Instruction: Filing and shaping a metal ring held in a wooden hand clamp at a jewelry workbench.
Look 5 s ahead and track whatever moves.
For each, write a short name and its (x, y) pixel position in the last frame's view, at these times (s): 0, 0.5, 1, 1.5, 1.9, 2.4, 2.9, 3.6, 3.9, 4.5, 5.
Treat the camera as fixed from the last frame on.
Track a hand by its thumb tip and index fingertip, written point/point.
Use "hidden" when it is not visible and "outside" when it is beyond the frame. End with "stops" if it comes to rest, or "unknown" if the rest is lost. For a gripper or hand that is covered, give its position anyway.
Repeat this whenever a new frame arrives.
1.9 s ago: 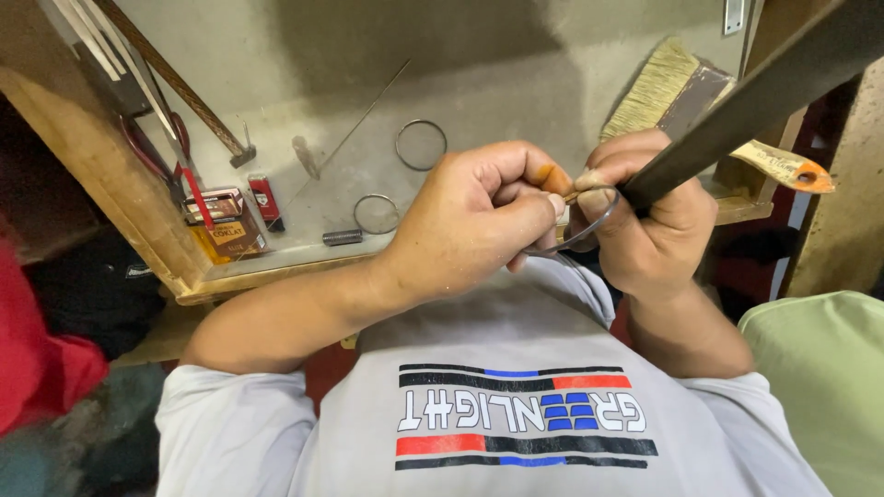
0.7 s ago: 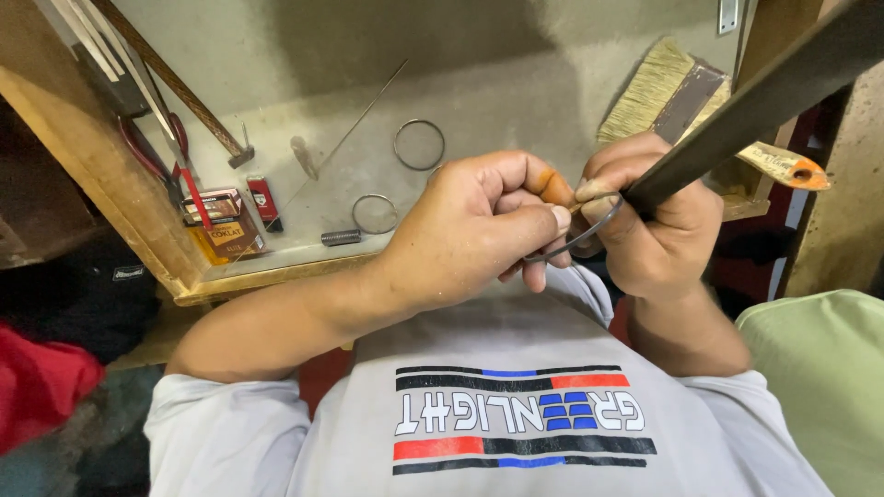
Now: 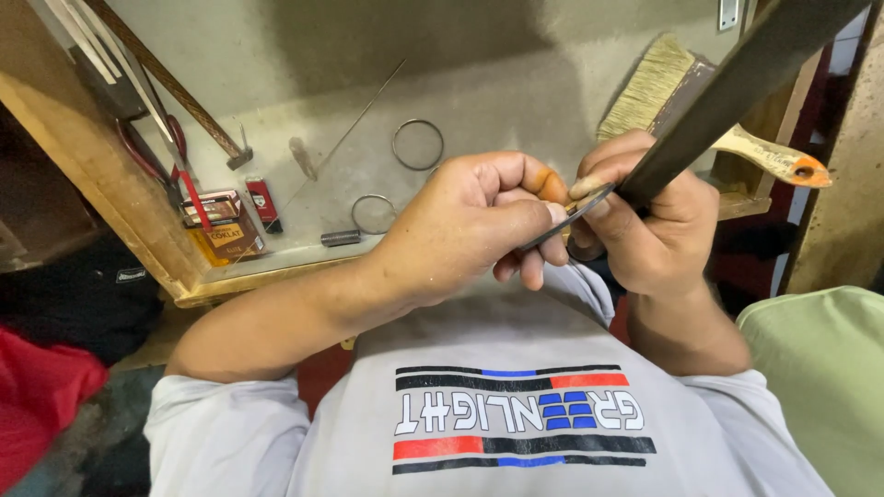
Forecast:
long flat metal file with dark handle: (716, 108) (732, 97) (693, 107) (688, 114) (692, 116) (680, 112) (652, 93) outside (576, 20) (570, 48) (577, 13)
thin metal bangle ring: (566, 218) (567, 195) (557, 224) (557, 227) (558, 228) (554, 228) (555, 200) outside stops
left hand: (561, 210)/(564, 217) (553, 203)/(556, 169) (535, 230)/(548, 231) (542, 236)/(555, 237) (542, 236)/(556, 239) (540, 232)/(552, 233) (541, 199)/(549, 210) outside outside outside/(519, 4) outside/(511, 6)
right hand: (592, 191)/(582, 186) (602, 197)/(599, 180) (580, 214)/(587, 214) (578, 218)/(582, 218) (580, 220)/(583, 219) (573, 219)/(576, 217) (580, 189)/(577, 189) (605, 35)/outside (547, 135)/(589, 68) (552, 169)/(581, 111) (555, 125)/(586, 62)

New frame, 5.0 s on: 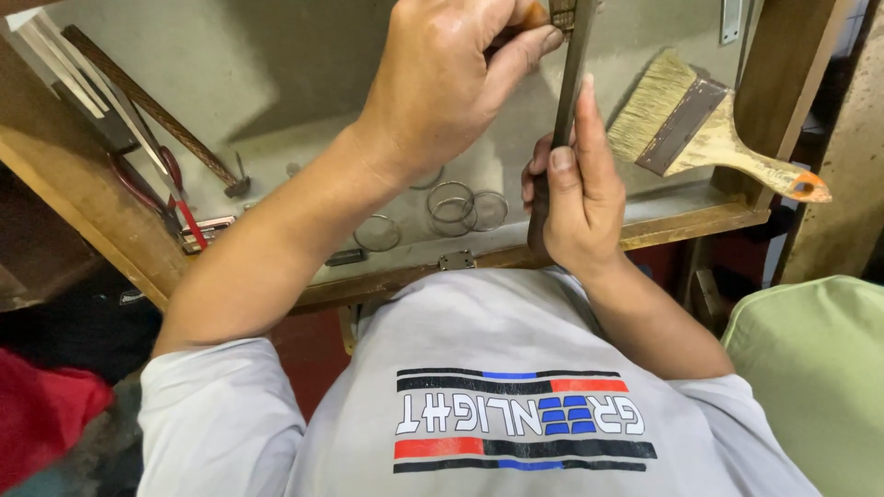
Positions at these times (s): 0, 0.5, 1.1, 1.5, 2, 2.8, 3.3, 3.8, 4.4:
long flat metal file with dark handle: (580, 41) (576, 45) (577, 34) (581, 17) (751, 48) (633, 119) (644, 135) (640, 137) (626, 138)
thin metal bangle ring: (565, 14) (561, 14) (562, 12) (563, 13) (575, 129) (572, 238) (574, 248) stops
left hand: (553, 25)/(515, 50) (551, 30)/(518, 43) (549, 27)/(518, 41) (552, 27)/(520, 49) (555, 128)/(537, 126) (554, 249)/(556, 251) (556, 256)/(568, 257) stops
right hand: (559, 152)/(589, 92) (559, 164)/(588, 105) (556, 152)/(586, 90) (565, 121)/(597, 51) (646, 135)/(647, 113) (593, 227)/(600, 226) (595, 233)/(605, 236) (593, 232)/(602, 238) (591, 230)/(594, 237)

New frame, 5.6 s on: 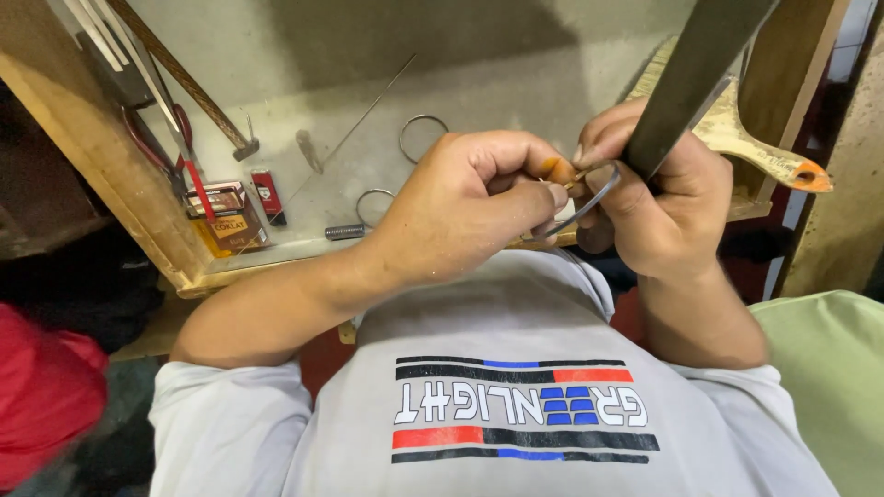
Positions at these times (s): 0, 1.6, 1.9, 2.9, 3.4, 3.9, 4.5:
long flat metal file with dark handle: (695, 76) (685, 86) (650, 70) (628, 47) (624, 47) (733, 43) outside
thin metal bangle ring: (577, 202) (573, 205) (516, 199) (435, 198) stops
left hand: (557, 194)/(565, 206) (549, 196)/(556, 205) (489, 193)/(496, 180) unknown
right hand: (610, 170)/(589, 164) (592, 178)/(582, 172) (577, 165)/(571, 159) (544, 205)/(583, 136) (542, 203)/(581, 135) (588, 175)/(604, 159) (577, 116)/(591, 102)

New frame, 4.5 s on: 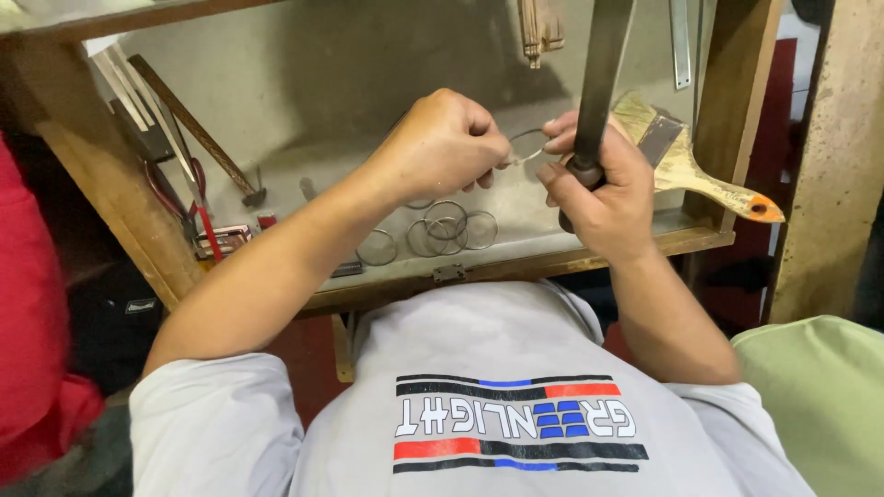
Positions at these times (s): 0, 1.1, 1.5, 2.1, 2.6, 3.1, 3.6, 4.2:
long flat metal file with dark handle: (604, 66) (560, 51) (548, 88) (549, 79) (550, 75) (550, 57) (673, 93) (679, 92)
thin metal bangle ring: (529, 145) (542, 51) (538, 40) (539, 37) (537, 35) (538, 36) (561, 128) (572, 196)
left hand: (495, 150)/(502, 174) (518, 53)/(509, 58) (520, 52)/(511, 58) (521, 50)/(511, 62) (523, 51)/(509, 63) (521, 51)/(508, 67) (525, 105)/(526, 121) (552, 178)/(559, 195)
right hand: (546, 164)/(556, 152) (522, 170)/(534, 134) (530, 217)/(557, 164) (528, 192)/(552, 143) (525, 186)/(552, 136) (526, 169)/(553, 118) (587, 221)/(614, 163) (599, 220)/(607, 164)

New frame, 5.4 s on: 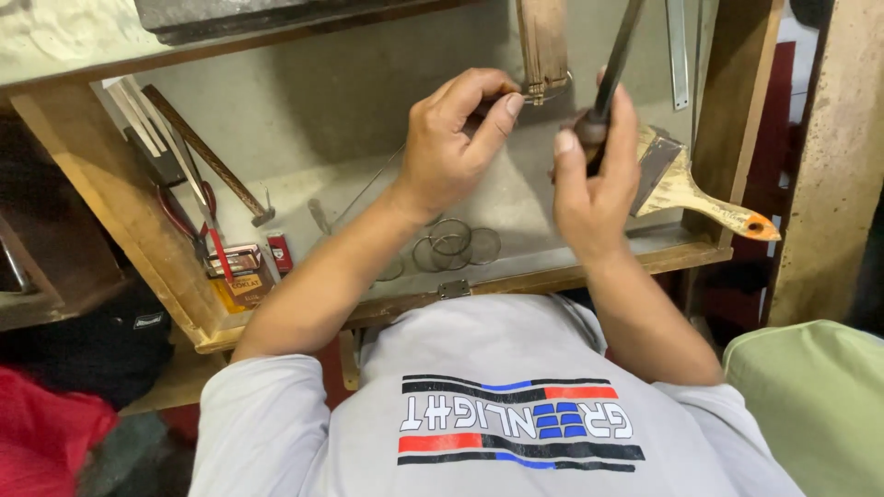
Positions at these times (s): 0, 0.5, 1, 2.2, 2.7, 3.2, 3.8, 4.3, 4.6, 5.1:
long flat metal file with dark handle: (626, 30) (548, 118) (548, 62) (551, 75) (722, 126) (680, 132) (659, 139) (643, 148) (642, 151) (633, 155)
thin metal bangle ring: (543, 88) (544, 82) (543, 79) (544, 78) (558, 164) (559, 227) (556, 230) (551, 239) stops
left hand: (516, 102)/(513, 99) (520, 100)/(517, 101) (519, 97)/(513, 99) (520, 95)/(514, 100) (519, 146)/(521, 147) (537, 215)/(544, 222) (529, 240)/(541, 230) (530, 245)/(541, 250) stops
right hand: (567, 134)/(606, 79) (526, 248)/(558, 199) (523, 174)/(561, 115) (523, 190)/(558, 141) (600, 226)/(614, 206) (593, 233)/(595, 217) (576, 232)/(580, 229) (571, 232)/(572, 234) (570, 236)/(572, 235) (564, 237)/(568, 237)

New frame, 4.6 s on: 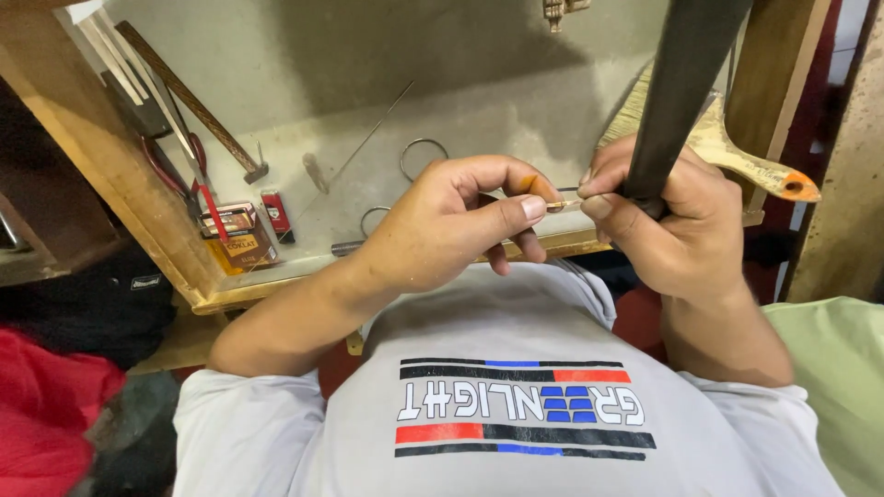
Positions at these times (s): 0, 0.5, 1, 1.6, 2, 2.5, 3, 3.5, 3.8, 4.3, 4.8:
long flat metal file with dark handle: (680, 90) (668, 95) (641, 84) (671, 85) (696, 97) (706, 105) (680, 105) (715, 120) (745, 141) (759, 155) (765, 161)
thin metal bangle ring: (566, 197) (563, 199) (552, 196) (540, 188) (553, 214) (558, 215) (547, 208) (562, 227) (578, 239) (591, 249) (596, 252)
left hand: (544, 203)/(555, 209) (541, 206)/(551, 213) (533, 194)/(542, 195) (532, 179)/(540, 187) (537, 203)/(552, 213) (540, 206)/(555, 213) (540, 203)/(550, 213) (555, 217)/(560, 228) (559, 226)/(570, 231) (562, 238)/(576, 238) (567, 240)/(582, 238)
right hand: (589, 192)/(591, 191) (582, 193)/(587, 194) (580, 182)/(582, 186) (582, 169)/(571, 147) (583, 177)/(575, 168) (588, 181)/(579, 176) (579, 180)/(574, 180) (593, 198)/(587, 193) (600, 207)/(597, 200) (614, 216)/(609, 206) (619, 219)/(614, 208)

